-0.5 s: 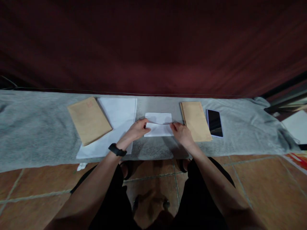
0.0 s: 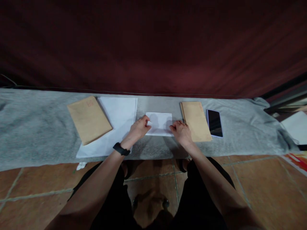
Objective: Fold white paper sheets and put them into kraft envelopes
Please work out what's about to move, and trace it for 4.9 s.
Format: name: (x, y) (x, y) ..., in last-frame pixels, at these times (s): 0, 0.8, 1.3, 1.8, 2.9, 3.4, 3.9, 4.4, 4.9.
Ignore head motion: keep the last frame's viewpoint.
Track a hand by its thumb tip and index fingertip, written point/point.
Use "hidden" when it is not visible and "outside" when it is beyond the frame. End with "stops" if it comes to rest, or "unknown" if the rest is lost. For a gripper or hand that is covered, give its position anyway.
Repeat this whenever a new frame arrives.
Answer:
left hand: (149, 127)/(150, 123) (152, 117)/(152, 111) (152, 116)/(152, 110) (151, 114)/(151, 108) (149, 118)/(149, 109) (161, 126)/(160, 117) (153, 127)/(150, 116) (157, 129)/(159, 119) (156, 129)/(155, 118)
right hand: (171, 126)/(172, 128) (175, 119)/(175, 116) (159, 130)/(158, 122) (157, 131)/(157, 120) (156, 132)/(156, 122) (164, 128)/(164, 120) (168, 127)/(170, 118) (159, 125)/(160, 117) (163, 126)/(167, 116)

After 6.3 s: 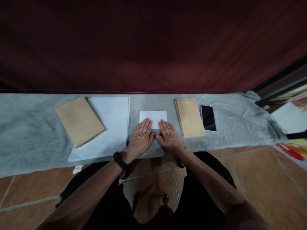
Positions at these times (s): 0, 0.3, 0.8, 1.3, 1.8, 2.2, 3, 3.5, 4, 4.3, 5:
left hand: (152, 134)/(152, 122) (150, 134)/(148, 122) (148, 134)/(144, 123) (153, 129)/(154, 119) (153, 121)/(153, 113) (152, 120)/(148, 111) (147, 121)/(143, 112) (147, 121)/(143, 111) (148, 123)/(146, 112) (161, 132)/(163, 122) (154, 133)/(157, 122)
right hand: (157, 136)/(160, 124) (159, 136)/(163, 123) (160, 134)/(164, 123) (154, 124)/(153, 118) (155, 122)/(158, 114) (157, 122)/(162, 113) (159, 132)/(168, 121) (153, 139)/(158, 126) (160, 137)/(165, 125) (164, 135)/(165, 125) (155, 134)/(157, 123)

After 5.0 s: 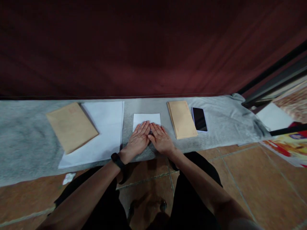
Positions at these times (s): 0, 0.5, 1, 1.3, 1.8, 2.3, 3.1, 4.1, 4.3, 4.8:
left hand: (148, 136)/(151, 125) (144, 133)/(141, 122) (145, 129)/(142, 120) (152, 128)/(152, 119) (150, 127)/(152, 117) (148, 125)/(150, 116) (147, 123)/(144, 114) (142, 126)/(138, 116) (148, 132)/(149, 121) (148, 137)/(150, 126)
right hand: (149, 136)/(151, 126) (153, 133)/(158, 122) (156, 130)/(159, 121) (157, 127)/(158, 120) (149, 125)/(150, 117) (149, 123)/(151, 116) (154, 126)/(157, 116) (158, 126)/(159, 117) (150, 131)/(150, 121) (148, 137)/(152, 125)

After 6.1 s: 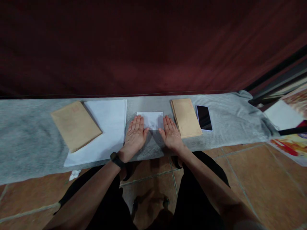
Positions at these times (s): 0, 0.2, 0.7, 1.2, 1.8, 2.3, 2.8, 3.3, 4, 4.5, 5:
folded white paper sheet: (150, 121) (150, 121) (150, 121) (150, 122) (151, 121) (151, 121) (151, 121) (150, 120) (147, 114) (152, 122) (153, 125)
left hand: (148, 130)/(143, 118) (153, 132)/(153, 120) (153, 131)/(154, 120) (152, 126)/(150, 116) (150, 124)/(145, 114) (147, 124)/(143, 115) (146, 125)/(142, 115) (149, 126)/(147, 117) (141, 114)/(148, 113) (141, 120)/(138, 112) (143, 127)/(140, 116)
right hand: (159, 130)/(163, 119) (154, 131)/(156, 119) (153, 127)/(155, 119) (155, 126)/(158, 116) (159, 125)/(162, 115) (162, 125)/(164, 117) (165, 126)/(164, 121) (162, 124)/(161, 122) (158, 121)/(157, 115) (165, 121)/(161, 119) (161, 123)/(159, 116)

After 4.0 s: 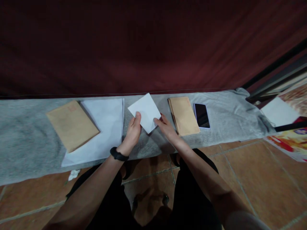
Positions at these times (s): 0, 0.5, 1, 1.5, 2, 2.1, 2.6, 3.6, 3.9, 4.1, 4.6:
folded white paper sheet: (145, 113) (150, 121) (151, 124) stops
left hand: (139, 113)/(146, 112) (139, 119)/(136, 111) (141, 126)/(139, 114) (141, 127)/(140, 118) (152, 128)/(150, 118) (155, 131)/(152, 119) (149, 129)/(145, 118) (143, 124)/(141, 115) (152, 126)/(152, 117) (152, 124)/(152, 116) (153, 125)/(148, 115)
right hand: (156, 119)/(156, 114) (163, 120)/(159, 117) (159, 122)/(157, 115) (148, 131)/(148, 122) (151, 131)/(149, 121) (152, 132)/(149, 121) (154, 129)/(155, 119) (160, 127)/(159, 118) (154, 127)/(152, 119) (155, 126)/(152, 118) (154, 127)/(156, 117)

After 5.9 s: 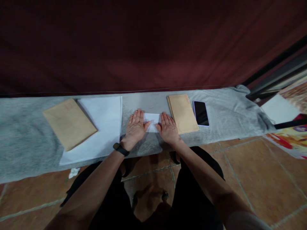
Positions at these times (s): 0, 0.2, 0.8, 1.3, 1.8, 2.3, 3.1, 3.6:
left hand: (149, 122)/(142, 112) (149, 122)/(142, 112) (147, 122)/(142, 112) (154, 125)/(150, 114) (150, 125)/(143, 113) (147, 124)/(141, 113) (153, 132)/(150, 119) (146, 129)/(143, 117)
right hand: (156, 125)/(161, 115) (156, 124)/(161, 114) (151, 127)/(151, 118) (153, 126)/(152, 117) (154, 126)/(158, 115) (156, 124)/(160, 115) (154, 130)/(152, 120) (155, 128)/(156, 118)

